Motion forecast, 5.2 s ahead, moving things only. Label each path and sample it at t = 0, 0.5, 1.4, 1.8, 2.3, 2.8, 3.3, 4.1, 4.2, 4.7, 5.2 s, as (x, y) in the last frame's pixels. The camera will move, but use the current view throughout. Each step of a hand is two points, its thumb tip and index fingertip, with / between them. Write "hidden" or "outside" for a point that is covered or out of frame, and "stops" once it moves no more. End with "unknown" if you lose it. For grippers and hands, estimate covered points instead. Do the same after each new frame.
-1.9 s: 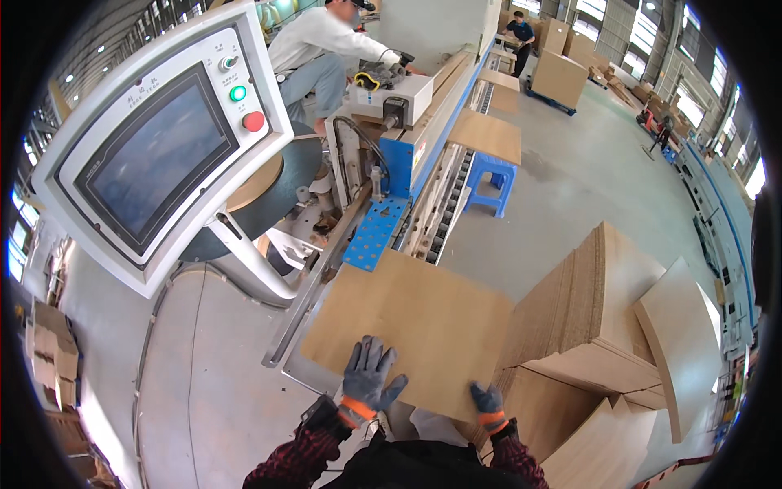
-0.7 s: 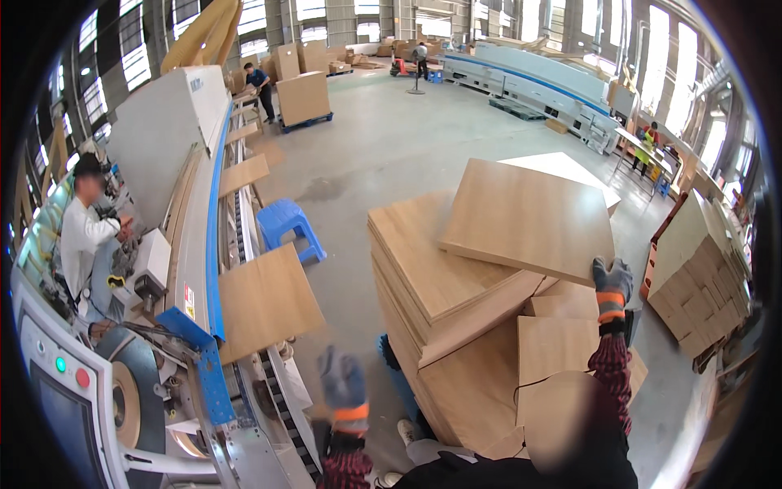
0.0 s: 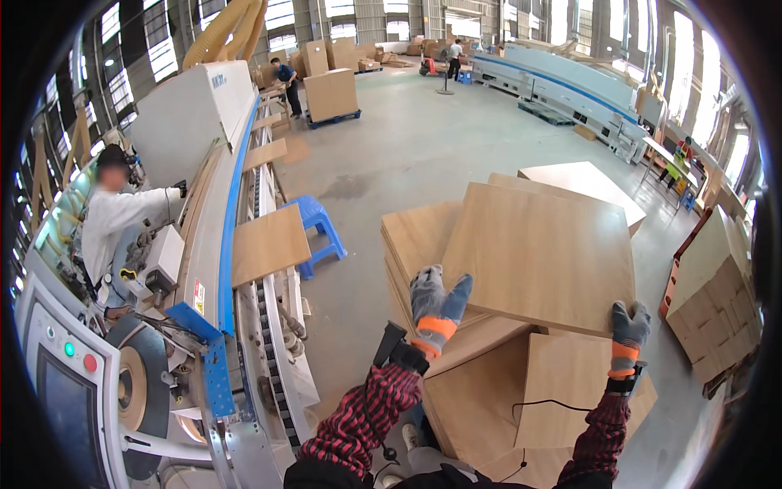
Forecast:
light wood panel: (544, 257) (518, 287) (292, 420) (290, 360) (259, 186) stops
light wood panel: (538, 187) (538, 187) (538, 187) (538, 187) (534, 264) (500, 312) (345, 430) (293, 384) (291, 378) (265, 175) (265, 175)
light wood panel: hidden hidden hidden hidden hidden (540, 252) (540, 252) (540, 252) (540, 252) (540, 252) (518, 282)
left hand: (466, 278)/(437, 269) (401, 336)/(401, 339) (298, 449)/(277, 441) (271, 394)/(254, 387) (391, 324)/(385, 315) (382, 348)/(382, 354) outside (290, 428)/(272, 421) (288, 423)/(270, 416) (289, 378)/(273, 374) (390, 328)/(388, 321)
right hand: (620, 307)/(636, 305) (639, 321)/(635, 310) (381, 426)/(379, 418) (370, 385)/(372, 375) (633, 299)/(629, 294) (608, 358)/(600, 349) (447, 416)/(443, 414) (359, 388)/(360, 390) (354, 380)/(357, 384) (551, 324)/(576, 309) (571, 356)/(567, 349)

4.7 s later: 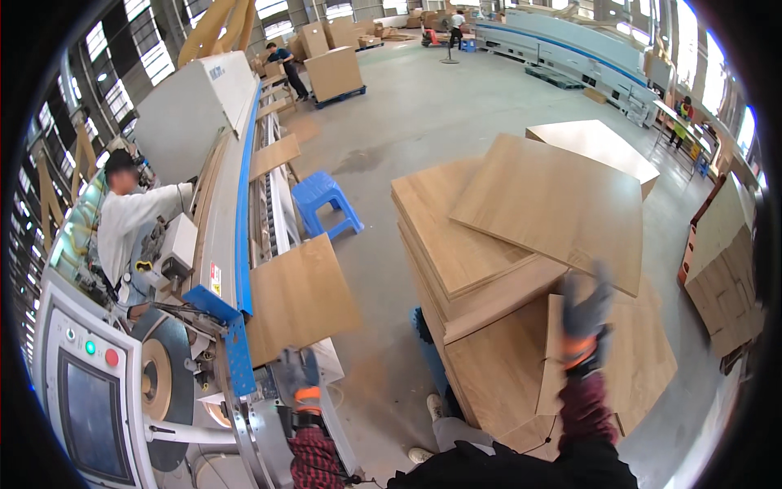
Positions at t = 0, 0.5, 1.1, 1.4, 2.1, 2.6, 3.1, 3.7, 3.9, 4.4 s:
light wood panel: (552, 208) (532, 239) (396, 375) (340, 425) (298, 350) (235, 224) stops
light wood panel: hidden hidden (485, 214) (485, 214) (485, 214) (485, 214) (487, 216) (473, 237) (470, 236) (372, 384)
left hand: (309, 352)/(293, 349) (405, 292)/(403, 285) (345, 446)/(344, 432) (327, 482)/(332, 472) (317, 395)/(297, 384) (336, 314)/(322, 304) (457, 273)/(429, 260) (411, 284)/(386, 274) (402, 277)/(377, 263) (331, 457)/(317, 445)
right hand: (568, 280)/(592, 264) (590, 316)/(586, 308) (524, 381)/(519, 378) (455, 394)/(456, 399) (370, 344)/(372, 338) (543, 276)/(552, 268) (563, 192)/(582, 196) (575, 232)/(594, 242) (581, 223)/(592, 232) (513, 346)/(511, 337)

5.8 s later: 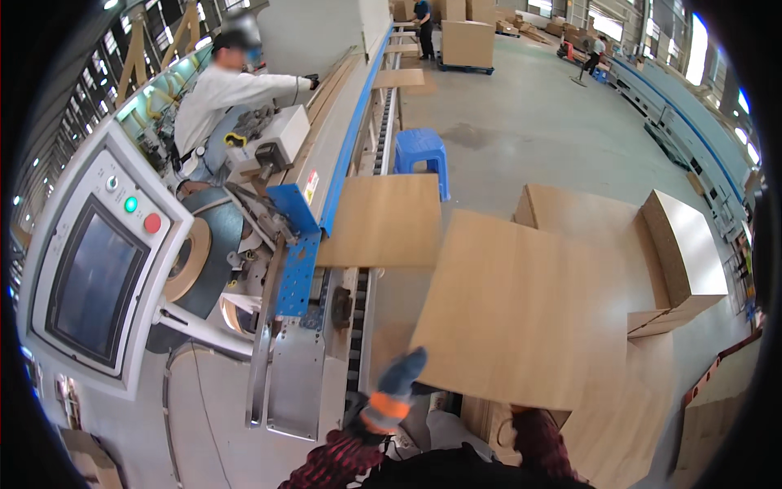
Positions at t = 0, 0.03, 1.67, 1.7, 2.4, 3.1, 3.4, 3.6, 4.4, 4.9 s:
light wood panel: (507, 312) (497, 318) (373, 315) (371, 312) (403, 148) stops
light wood panel: hidden hidden (590, 256) (590, 256) (561, 254) (551, 287) (577, 285) (583, 277) (596, 329) (481, 377)
left hand: (419, 356)/(437, 350) (406, 363)/(423, 358) (350, 357)/(335, 341) (349, 354)/(334, 338) (442, 273)/(436, 265) (532, 311)/(522, 293) (529, 324)/(515, 306) (529, 318)/(502, 298) (561, 397)/(561, 398) (373, 435)/(382, 428)
right hand: (546, 361)/(520, 346) (556, 370)/(531, 354) (425, 314)/(418, 314) (424, 309)/(417, 309) (627, 226)/(637, 224) (583, 201)/(593, 218) (645, 281)/(658, 293) (645, 301)/(657, 311) (659, 334)/(669, 336) (587, 412)/(583, 412)

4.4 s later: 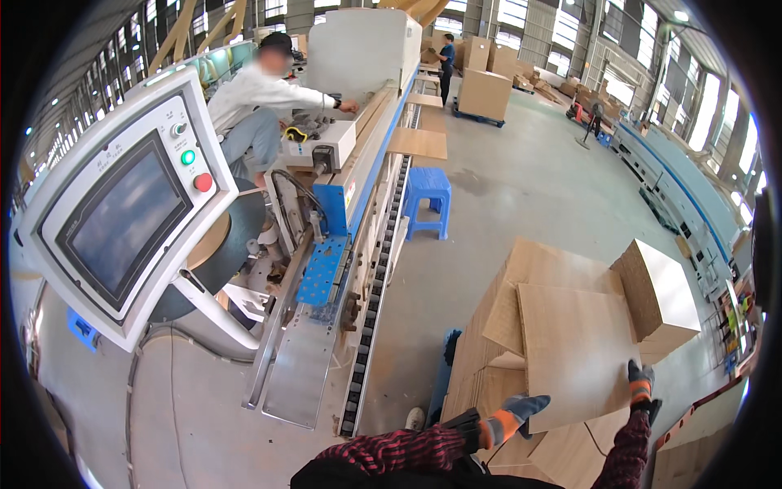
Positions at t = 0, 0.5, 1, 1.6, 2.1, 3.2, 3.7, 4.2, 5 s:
light wood panel: (577, 352) (474, 387) (353, 392) (378, 292) (455, 115) stops
light wood panel: (550, 271) (550, 271) (550, 271) (550, 271) (572, 284) (345, 346) (376, 301) (397, 273) (437, 116)
left hand: (549, 396)/(547, 402) (374, 425)/(381, 421) (301, 423)/(292, 411) (451, 346)/(454, 344) (474, 340)/(472, 352) (366, 404)/(355, 389) (371, 367)/(359, 353) (370, 309)/(361, 295) (486, 307)/(485, 312)
right hand: (633, 362)/(642, 366) (570, 417)/(566, 418) (436, 424)/(438, 427) (450, 319)/(445, 313) (525, 368)/(507, 350) (435, 384)/(426, 382) (437, 350)/(430, 347) (439, 312)/(443, 309) (608, 349)/(614, 363)

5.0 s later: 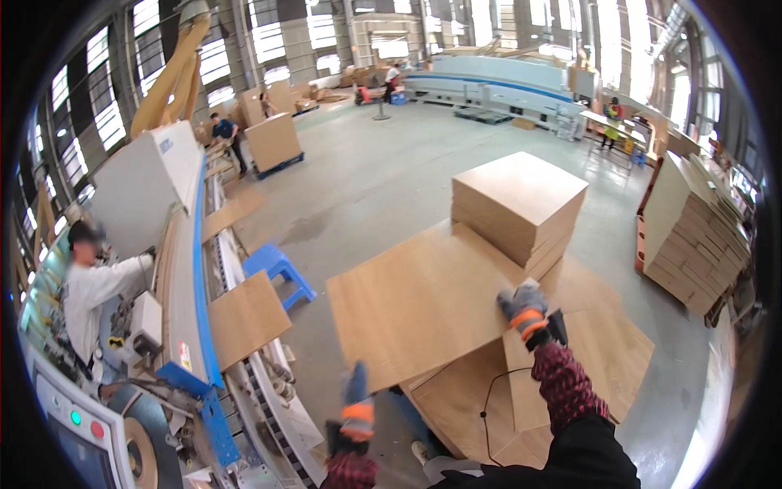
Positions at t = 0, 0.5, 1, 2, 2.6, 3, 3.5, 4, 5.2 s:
light wood panel: (415, 312) (355, 436) (304, 457) (246, 188) stops
light wood panel: hidden (433, 295) (433, 295) (433, 295) (429, 296) (392, 381) outside (277, 415) (284, 271)
left hand: (355, 361)/(362, 361) outside outside (340, 398)/(340, 404) (402, 357)/(392, 366) (324, 447)/(332, 446) outside (303, 460)/(282, 454) (301, 344)/(296, 340)
right hand: (503, 291)/(522, 293) (411, 442)/(409, 440) (365, 452)/(367, 453) (437, 349)/(436, 335) (508, 274)/(524, 272) (490, 373)/(494, 366) (398, 461)/(402, 461) (336, 412)/(346, 415) (557, 220)/(542, 236)

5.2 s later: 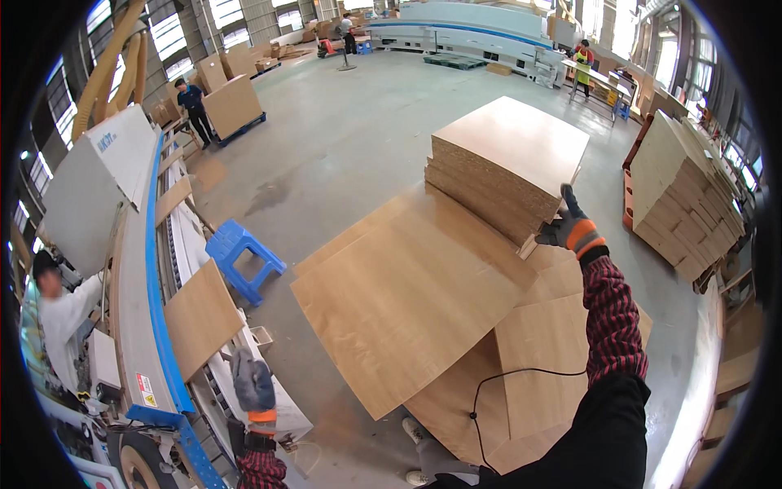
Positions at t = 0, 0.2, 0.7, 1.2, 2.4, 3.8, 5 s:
stack of wood panels: (507, 153) (508, 157) (506, 159) (517, 176) (449, 235) stops
light wood panel: hidden hidden hidden hidden (406, 296) outside (182, 385)
light wood panel: hidden hidden hidden hidden hidden (385, 304) (326, 442)
left hand: (259, 362)/(255, 355) (332, 299)/(324, 287) (420, 161)/(409, 164) (450, 152)/(445, 167) (261, 305)/(272, 291) outside outside
right hand: (562, 188)/(541, 204) (559, 178)/(539, 191) (557, 189)/(543, 196) (571, 195)/(554, 199) (534, 335)/(539, 312) (386, 474)/(388, 469) (431, 446)/(419, 438)

